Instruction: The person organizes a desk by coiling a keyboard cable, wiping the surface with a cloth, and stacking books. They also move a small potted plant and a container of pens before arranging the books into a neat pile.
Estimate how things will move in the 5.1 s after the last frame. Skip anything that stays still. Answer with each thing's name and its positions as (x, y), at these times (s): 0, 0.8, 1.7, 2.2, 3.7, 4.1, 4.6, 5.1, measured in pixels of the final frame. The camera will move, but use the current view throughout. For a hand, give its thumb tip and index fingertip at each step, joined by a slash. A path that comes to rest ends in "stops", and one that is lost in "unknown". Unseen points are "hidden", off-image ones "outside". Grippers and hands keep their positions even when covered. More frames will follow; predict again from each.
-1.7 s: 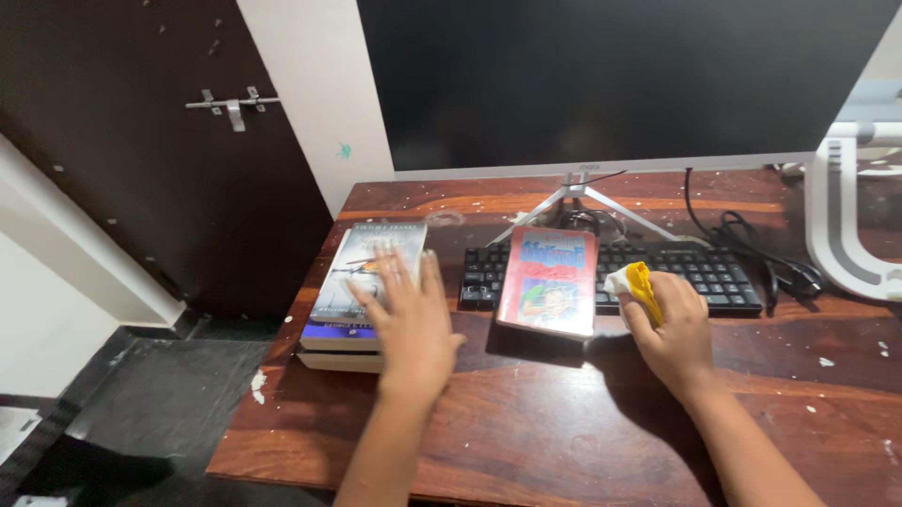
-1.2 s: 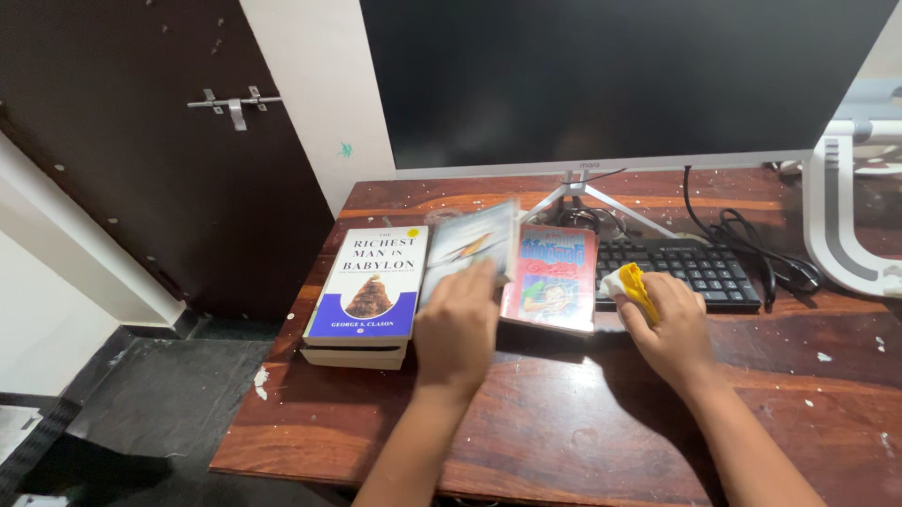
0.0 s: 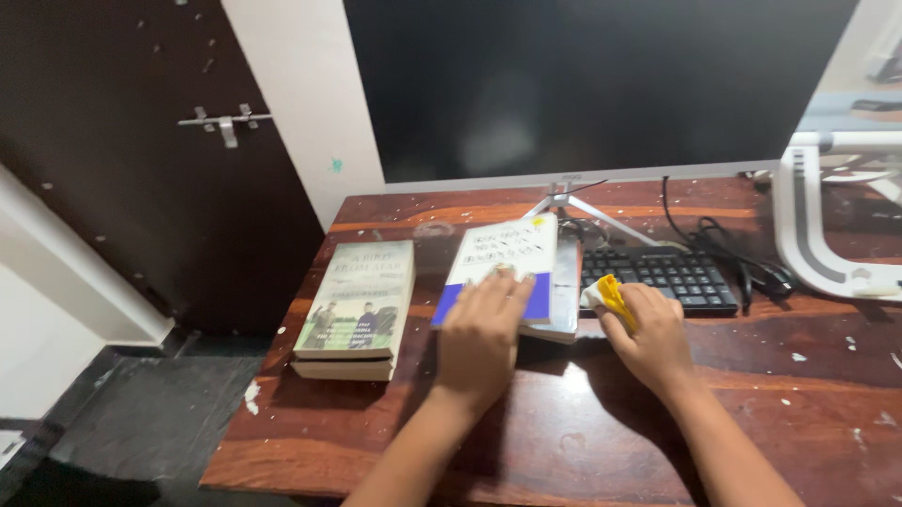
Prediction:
white cloth with yellow trim: (607, 297) (593, 300) (594, 301) (599, 299) (606, 298) (604, 300) (625, 299) (354, 357)
white and purple Richest Man in Babylon book: (500, 273) (551, 289) stops
pale green A Bird from Afar book: (359, 299) (359, 304) (367, 312) (508, 269) (500, 312) stops
black Can't Hurt Me book: hidden hidden (383, 315) (383, 315) (494, 239) (507, 252) stops
left hand: (504, 315)/(523, 281) (409, 395)/(387, 311) (387, 349)/(398, 302) (520, 304)/(533, 268) (500, 296)/(512, 258) (559, 351)/(530, 285) (380, 401)/(354, 362) (366, 391)/(324, 349)
right hand: (602, 315)/(615, 297) (593, 319)/(603, 297) (594, 321)/(605, 300) (598, 318)/(609, 297) (604, 320)/(616, 295) (604, 319)/(616, 294) (613, 303)/(631, 293) (346, 376)/(345, 348)

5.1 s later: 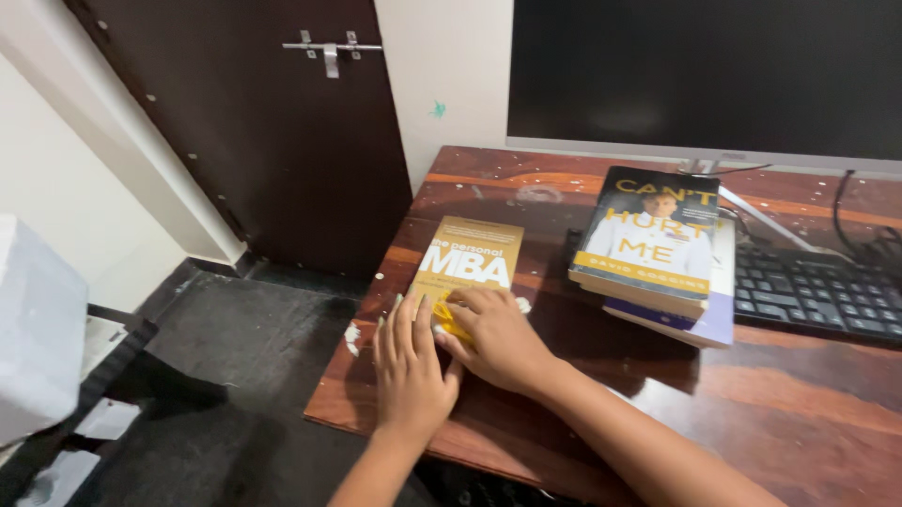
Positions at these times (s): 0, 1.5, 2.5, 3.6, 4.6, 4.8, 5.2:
white cloth with yellow trim: (454, 315) (460, 229) (519, 275) (518, 276) (444, 218) (445, 224) (468, 308)
gold Personal MBA book: (465, 275) (465, 275) (455, 267) (451, 264) (449, 257) (451, 257) (455, 242)
left hand: (459, 352)/(424, 301) (463, 348)/(435, 298) (438, 315)/(431, 286) (389, 285)/(384, 281) (404, 288)/(399, 286) (407, 289)/(403, 289) (442, 294)/(431, 264)
right hand: (445, 334)/(445, 304) (454, 239)/(468, 213) (512, 272)/(507, 263) (509, 273)/(507, 264) (439, 224)/(444, 203) (437, 237)/(440, 211) (465, 322)/(454, 288)

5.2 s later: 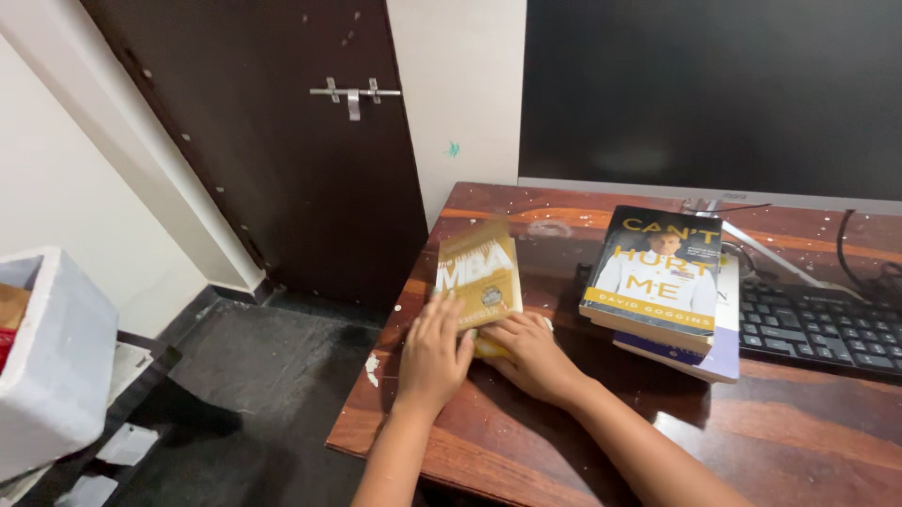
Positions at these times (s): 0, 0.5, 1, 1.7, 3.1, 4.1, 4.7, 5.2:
white cloth with yellow trim: (490, 345) (523, 346) (529, 338) (526, 319) (506, 383) outside outside outside
black Can't Hurt Me book: (654, 268) (654, 268) (654, 268) (654, 268) (654, 268) (703, 331) outside (868, 485)
gold Personal MBA book: (478, 282) (473, 295) (468, 294) (454, 288) (471, 307) (449, 308) stops
left hand: (466, 332)/(455, 303) (494, 356)/(490, 300) (496, 359)/(489, 302) (448, 319)/(422, 296) (485, 363)/(479, 325) (699, 408)/(713, 381) outside outside
right hand: (488, 359)/(477, 326) (524, 355)/(518, 331) (529, 348)/(525, 322) (519, 332)/(530, 308) (498, 435)/(485, 405) outside/(840, 490) outside (825, 422)/(831, 374)

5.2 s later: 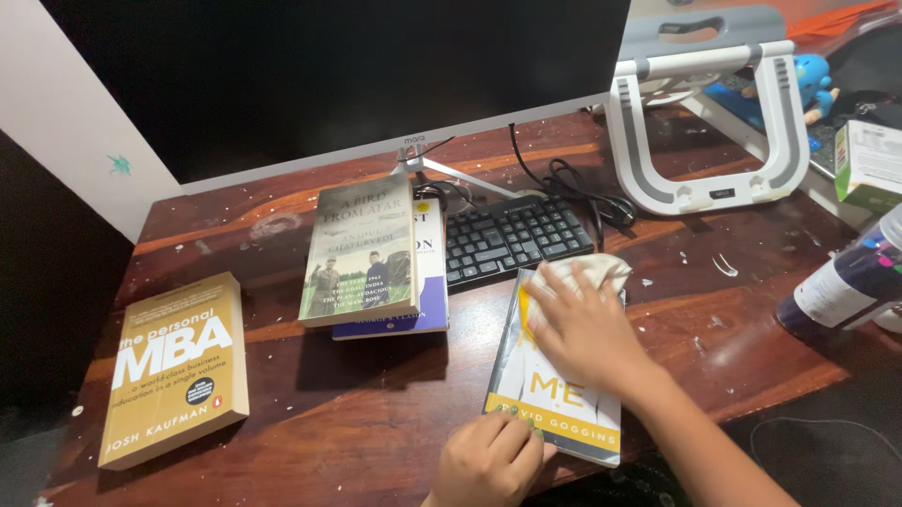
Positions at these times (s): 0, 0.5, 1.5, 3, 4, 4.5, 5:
white cloth with yellow trim: (578, 279) (625, 416) (539, 418) (539, 340) (498, 368) stops
white and purple Richest Man in Babylon book: (428, 273) (428, 273) (428, 273) (428, 273) (428, 273) (428, 273) (379, 285)
pale green A Bird from Afar book: (361, 249) (361, 249) (361, 249) (361, 249) (114, 382) outside outside
black Can't Hurt Me book: (560, 366) (565, 365) (564, 375) (171, 433) (178, 388) (162, 464) (162, 464)
left hand: (552, 451)/(531, 443) (573, 475)/(549, 397) (484, 403)/(500, 389) (145, 482)/(109, 422) (226, 459)/(169, 391) (196, 463)/(106, 388) (190, 463)/(118, 390)
right hand: (529, 324)/(527, 278) (636, 464)/(614, 427) (539, 446)/(527, 400) (538, 348)/(545, 314) (272, 382)/(249, 362) (203, 428)/(170, 417) (376, 340)/(356, 292)

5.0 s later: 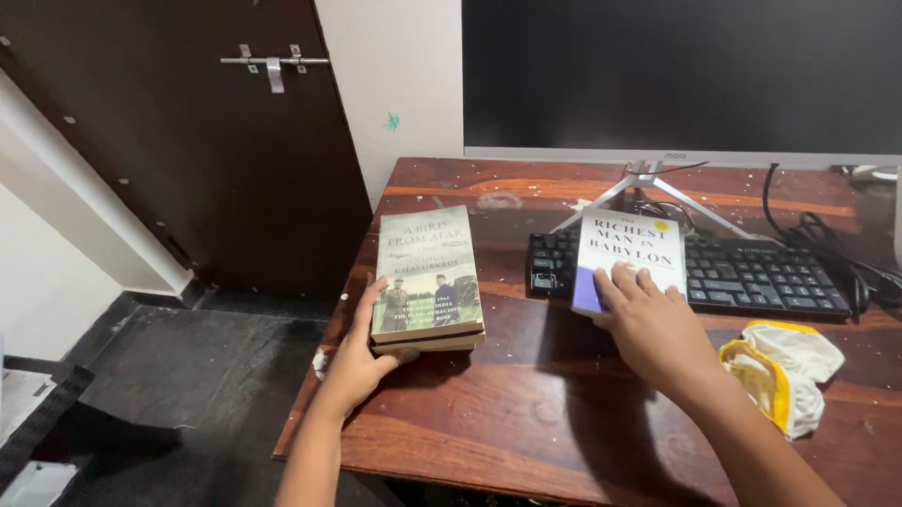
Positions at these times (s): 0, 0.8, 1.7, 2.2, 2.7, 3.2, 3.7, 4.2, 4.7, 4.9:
grey Man's Search for Meaning book: hidden (630, 274) (448, 253) (420, 257) (424, 255) hidden hidden hidden hidden hidden
white and purple Richest Man in Babylon book: (630, 265) (417, 266) (406, 321) (406, 321) (406, 321) (406, 321) (406, 321) (406, 321) (419, 318) (422, 317)
pinkish red illustrated book: hidden (623, 273) (623, 273) (623, 273) (619, 259) (423, 252) (428, 255) (428, 255) hidden hidden
orange The Secret book: hidden hidden hidden hidden (613, 289) (613, 289) (627, 271) (527, 204) (428, 247) (425, 246)
left hand: (418, 357)/(385, 279) (419, 355)/(374, 272) (412, 330)/(378, 276) (400, 324)/(376, 277) (396, 323)/(377, 276) (394, 326)/(364, 271) (399, 325)/(376, 270) (396, 325)/(375, 277) (392, 324)/(377, 280) (390, 325)/(368, 272)
right hand: (606, 314)/(601, 265) (415, 334)/(399, 295) (470, 294)/(442, 263) (461, 313)/(452, 280) (630, 297)/(613, 261) (421, 305)/(402, 264) (594, 345)/(605, 276) (593, 224)/(570, 189) (425, 326)/(398, 288) (432, 319)/(404, 279)

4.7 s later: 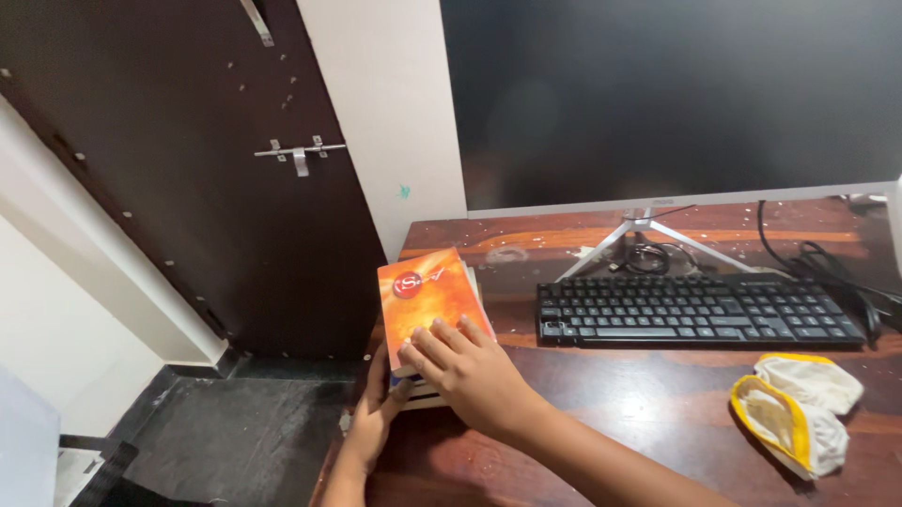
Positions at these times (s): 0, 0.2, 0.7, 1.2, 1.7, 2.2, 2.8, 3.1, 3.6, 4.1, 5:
left hand: (409, 379)/(393, 339) (407, 381)/(384, 332) (411, 387)/(378, 329) (385, 303)/(416, 300) (375, 314)/(388, 296) (374, 309)/(394, 300) (385, 306)/(412, 303) (382, 308)/(406, 302) (348, 307)/(373, 286) (363, 306)/(384, 285) (367, 310)/(393, 291)
right hand: (437, 379)/(410, 345) (443, 372)/(415, 337) (451, 386)/(470, 308) (481, 315)/(482, 293) (502, 306)/(497, 288) (508, 307)/(498, 293) (492, 307)/(477, 293) (491, 307)/(478, 294) (506, 298)/(509, 266) (489, 317)/(489, 282) (479, 321)/(482, 284)

